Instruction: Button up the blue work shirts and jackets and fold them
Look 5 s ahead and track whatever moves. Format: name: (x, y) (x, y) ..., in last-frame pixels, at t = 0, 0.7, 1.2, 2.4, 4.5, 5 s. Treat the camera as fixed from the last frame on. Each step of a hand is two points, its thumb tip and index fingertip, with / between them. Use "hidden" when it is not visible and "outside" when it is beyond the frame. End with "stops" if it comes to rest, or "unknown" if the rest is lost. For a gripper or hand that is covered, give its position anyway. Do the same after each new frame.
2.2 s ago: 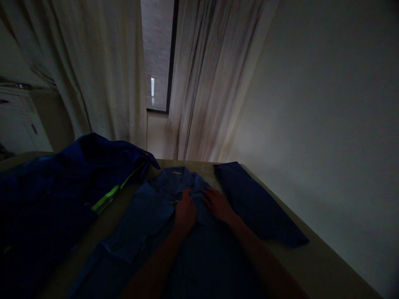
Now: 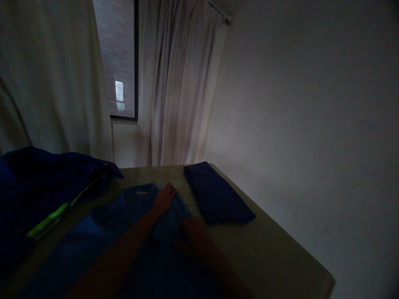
light blue work shirt: (147, 253) (140, 258) (137, 253) (134, 275) (128, 246) outside
left hand: (176, 192)/(176, 190) (124, 195)/(120, 199) (120, 208)/(122, 205) (79, 249)/(83, 239) (30, 278)/(38, 257) unknown
right hand: (175, 246)/(181, 233) (176, 219)/(178, 210) (159, 201)/(160, 190) (178, 223)/(178, 216) (181, 231)/(182, 212) outside

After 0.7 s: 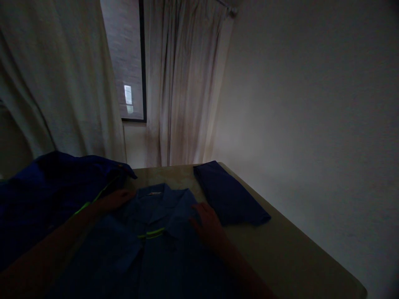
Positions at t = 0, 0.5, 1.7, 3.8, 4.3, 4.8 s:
light blue work shirt: (156, 253) (152, 248) (152, 270) (145, 242) (145, 298) outside
left hand: (139, 194)/(135, 197) (135, 206)/(137, 203) (102, 243)/(105, 233) (64, 267)/(69, 249) unknown
right hand: (189, 218)/(190, 209) (171, 199)/(172, 188) (190, 221)/(190, 215) (195, 230)/(195, 211) outside (206, 250)/(203, 230)

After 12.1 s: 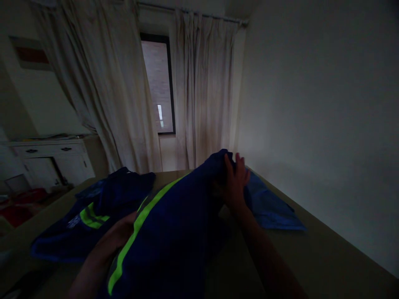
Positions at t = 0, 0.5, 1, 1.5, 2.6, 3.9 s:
navy work shirt with reflective stripes: (175, 228) (116, 275) (185, 209) (184, 226) (197, 227) (186, 241)
right hand: (218, 175)/(228, 155) (221, 254)/(209, 229) (207, 150)/(206, 139) (215, 254)/(213, 228) (239, 222)/(241, 210) (237, 223)/(238, 214)

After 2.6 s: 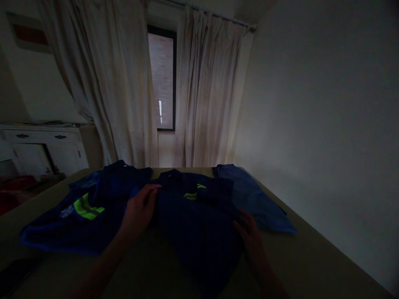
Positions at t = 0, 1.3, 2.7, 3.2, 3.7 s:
navy work shirt with reflective stripes: (195, 223) (182, 236) (168, 228) (166, 231) (181, 228)
left hand: (158, 191)/(160, 185) (124, 223)/(119, 215) (154, 215)/(161, 212) unknown

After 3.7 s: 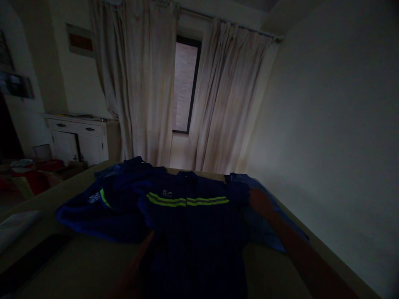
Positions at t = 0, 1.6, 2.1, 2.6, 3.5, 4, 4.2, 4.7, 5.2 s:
navy work shirt with reflective stripes: (192, 233) (191, 237) (190, 239) (189, 241) (191, 235) stops
right hand: (248, 195)/(244, 195) (199, 239)/(198, 245) (198, 266)/(195, 250) (198, 281)/(198, 261) (211, 250)/(206, 242) (212, 243)/(207, 240) (213, 241)/(207, 238) (201, 245)/(201, 239) (198, 240)/(200, 239)

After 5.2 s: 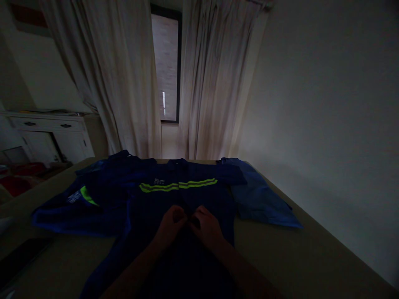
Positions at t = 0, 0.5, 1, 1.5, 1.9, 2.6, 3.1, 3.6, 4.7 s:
left hand: (187, 218)/(184, 213) (187, 217)/(186, 214) (186, 220)/(189, 224) (186, 217)/(186, 224) (185, 218)/(185, 223) (186, 215)/(187, 217) (187, 230)/(191, 223) (182, 212)/(184, 213) (185, 208)/(188, 205)
right hand: (189, 223)/(190, 222) (189, 224)/(191, 222) (188, 227)/(189, 224) (189, 225)/(188, 222) (189, 225)/(188, 222) (189, 223)/(187, 225) (196, 225)/(193, 220) (188, 213)/(183, 210) (191, 205)/(189, 206)

